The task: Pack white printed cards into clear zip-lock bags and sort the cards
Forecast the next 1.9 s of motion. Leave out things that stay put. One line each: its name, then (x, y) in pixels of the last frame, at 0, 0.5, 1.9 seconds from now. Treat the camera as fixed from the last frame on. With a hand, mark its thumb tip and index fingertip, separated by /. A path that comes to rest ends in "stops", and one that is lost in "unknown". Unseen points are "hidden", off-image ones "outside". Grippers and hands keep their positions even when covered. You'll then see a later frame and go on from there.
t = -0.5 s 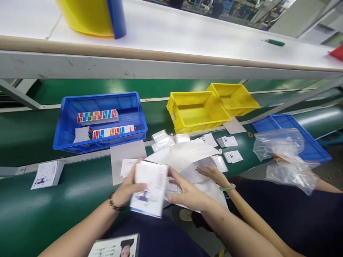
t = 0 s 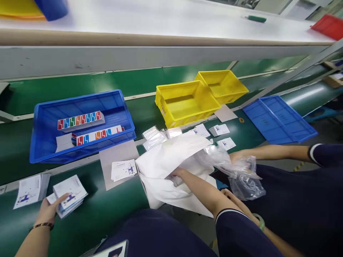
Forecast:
stack of white printed cards: (69, 194) (78, 189) (78, 189)
left hand: (66, 188)/(62, 188) (112, 188)/(110, 186) (146, 173)/(143, 169)

